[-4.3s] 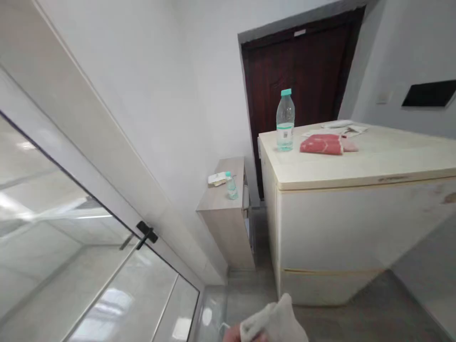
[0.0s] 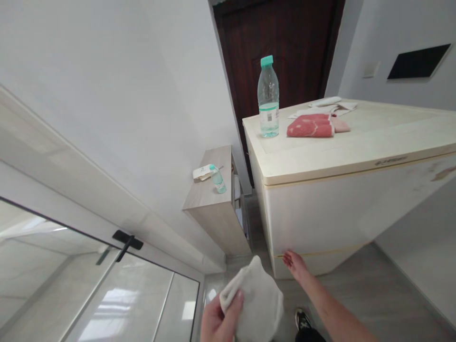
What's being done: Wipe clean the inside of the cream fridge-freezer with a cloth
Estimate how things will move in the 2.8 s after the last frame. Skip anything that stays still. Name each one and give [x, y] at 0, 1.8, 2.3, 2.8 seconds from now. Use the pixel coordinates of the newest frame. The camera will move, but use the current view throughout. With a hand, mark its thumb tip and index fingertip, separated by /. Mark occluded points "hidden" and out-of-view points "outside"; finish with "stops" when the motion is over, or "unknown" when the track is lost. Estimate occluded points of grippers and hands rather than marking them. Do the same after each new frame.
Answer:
white cloth: hidden [306, 283] [314, 236] [320, 206]
cream upper fridge door: [342, 214] [435, 254] stops

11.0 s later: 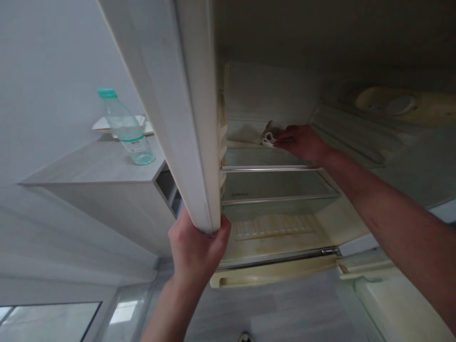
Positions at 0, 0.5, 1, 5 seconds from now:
white cloth: [266, 138] [287, 114] [284, 137] [327, 100]
right hand: [276, 144]/[274, 144] [285, 112]/[284, 115] [288, 139]/[281, 136] [317, 119]/[315, 122]

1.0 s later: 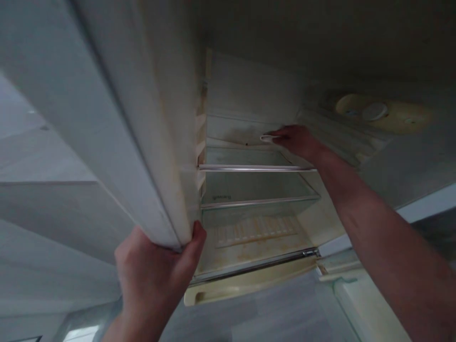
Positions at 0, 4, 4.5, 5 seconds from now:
white cloth: [269, 138] [310, 105] [320, 131] [315, 153]
right hand: [273, 140]/[266, 136] [300, 123]/[298, 126] [325, 145]/[321, 143] [321, 172]/[317, 153]

